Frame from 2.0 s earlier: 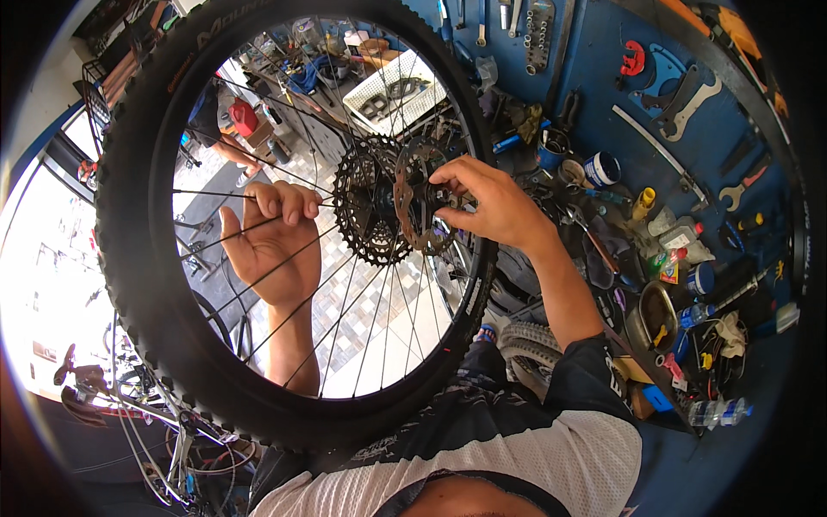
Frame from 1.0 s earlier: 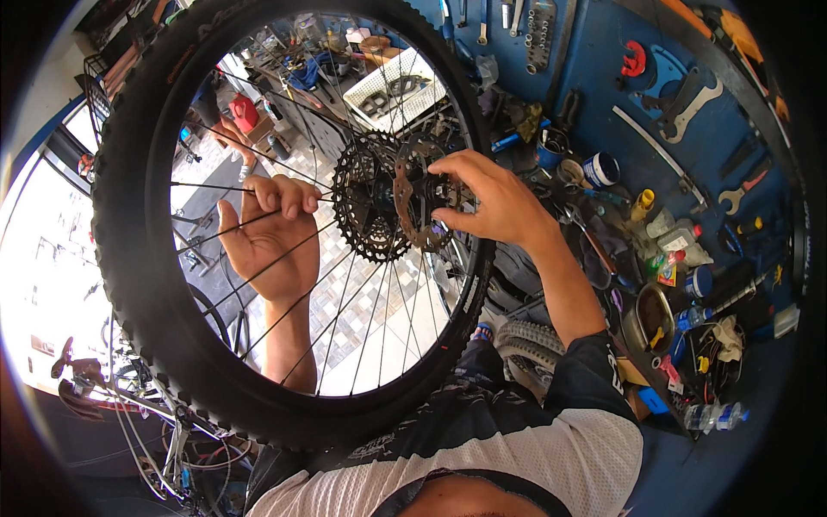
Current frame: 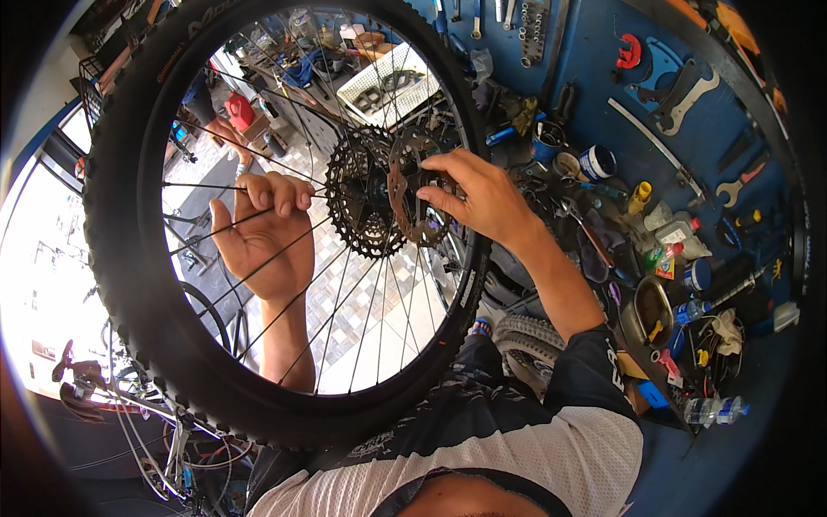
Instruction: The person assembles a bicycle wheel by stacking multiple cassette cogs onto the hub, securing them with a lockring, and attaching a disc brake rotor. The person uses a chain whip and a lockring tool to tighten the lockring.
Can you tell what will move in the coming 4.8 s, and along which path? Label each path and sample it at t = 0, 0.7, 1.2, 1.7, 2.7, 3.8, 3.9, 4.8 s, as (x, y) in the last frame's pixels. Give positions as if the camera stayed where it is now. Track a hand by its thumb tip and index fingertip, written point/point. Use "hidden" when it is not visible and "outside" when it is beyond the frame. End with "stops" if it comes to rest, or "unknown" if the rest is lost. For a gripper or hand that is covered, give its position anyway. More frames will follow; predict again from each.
bicycle wheel with cassette and brake rotor: (320, 199) (323, 199) (323, 198) (322, 199) (323, 199) (323, 197) (329, 194) (359, 194)
small black lockring: (435, 184) (438, 187) (440, 187) (439, 186) (440, 187) (439, 186) (441, 188) (417, 188)
left hand: (210, 200)/(260, 207) (211, 199)/(261, 207) (211, 199)/(262, 206) (211, 198)/(263, 206) (211, 199)/(263, 207) (213, 197)/(262, 207) (213, 197)/(262, 206) (212, 199)/(243, 216)
right hand: (424, 196)/(434, 168) (442, 204)/(435, 168) (443, 202)/(440, 169) (437, 204)/(445, 172) (439, 202)/(440, 169) (438, 198)/(443, 173) (434, 196)/(447, 175) (511, 189)/(516, 179)

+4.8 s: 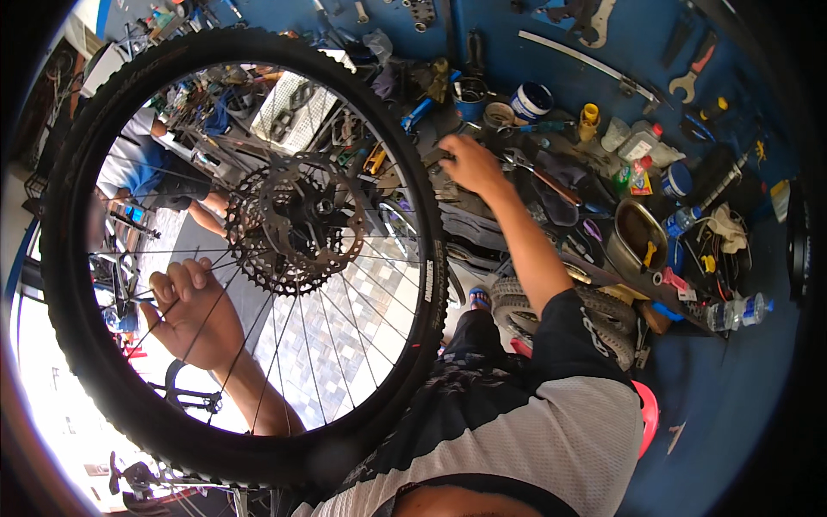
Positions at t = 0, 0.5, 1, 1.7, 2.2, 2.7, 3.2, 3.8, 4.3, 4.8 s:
bicycle wheel with cassette and brake rotor: (261, 243) (240, 250) (228, 261) stops
steel lockring socket tool: hidden (470, 162) (340, 204) (342, 203) (341, 204) (336, 206) (332, 205) (341, 203) stops
right hand: (438, 163)/(441, 151) (466, 170)/(464, 155) (356, 210)/(344, 190) (356, 214)/(340, 188) (357, 214)/(337, 191) (350, 214)/(333, 194) (341, 219)/(333, 191) (333, 212)/(369, 198) (327, 220)/(355, 190) (346, 224)/(362, 190)

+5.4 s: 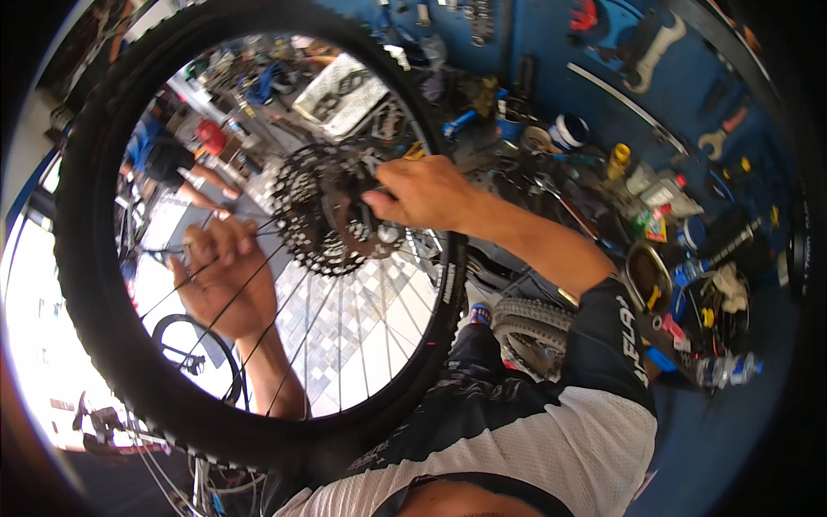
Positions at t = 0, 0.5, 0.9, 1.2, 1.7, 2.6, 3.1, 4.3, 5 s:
bicycle wheel with cassette and brake rotor: (284, 222) (297, 223) (283, 227) (282, 229) (279, 228) (273, 228) (270, 228) (258, 235) (259, 228)
steel lockring socket tool: (371, 190) (372, 195) (375, 196) (380, 196) (375, 196) (376, 197) (376, 198) (394, 197) (394, 192)
adjustable wrench with brown handle: (566, 208) (565, 192) (565, 185) (552, 168) (426, 172) (400, 174) (417, 227) (406, 264) (405, 262)
right hand: (367, 203)/(394, 188) (524, 170)/(536, 157) (559, 185)/(571, 176) (544, 148)/(539, 157) (418, 180)/(425, 186) (399, 195)/(391, 196) (428, 223)/(418, 246) (429, 274)/(424, 325) (428, 270)/(421, 321)

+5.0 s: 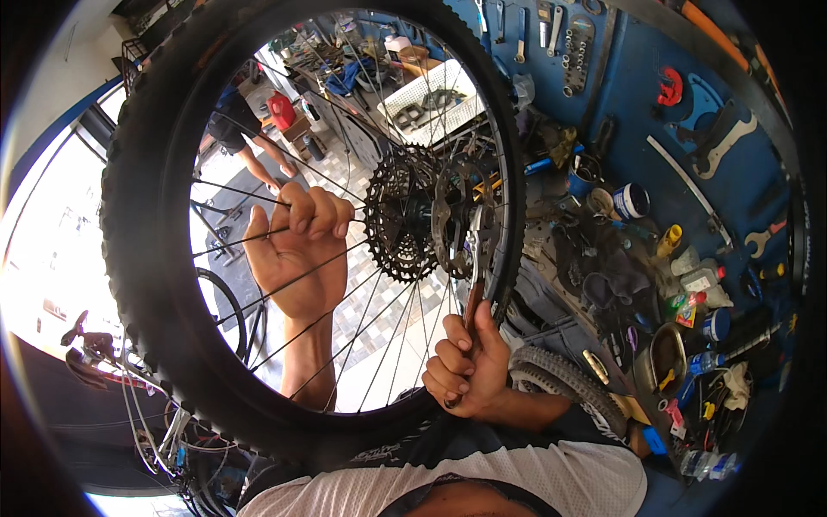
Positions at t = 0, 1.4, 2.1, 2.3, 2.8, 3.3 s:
bicycle wheel with cassette and brake rotor: (345, 215) (343, 220) (394, 216) (403, 210) (412, 206) (415, 200)
adjustable wrench with brown handle: (474, 287) (499, 305) (480, 300) (498, 291) (497, 234) (509, 224)
left hand: (250, 205)/(294, 228) (250, 205)/(306, 225) (252, 206)/(285, 237) (257, 207)/(288, 240) (259, 209)/(285, 241) (263, 210)/(288, 251)
right hand: (487, 300)/(468, 346) (504, 218)/(492, 237) (497, 204)/(475, 209) (494, 210)/(476, 215) (475, 229)/(479, 218) (500, 234)/(507, 228)

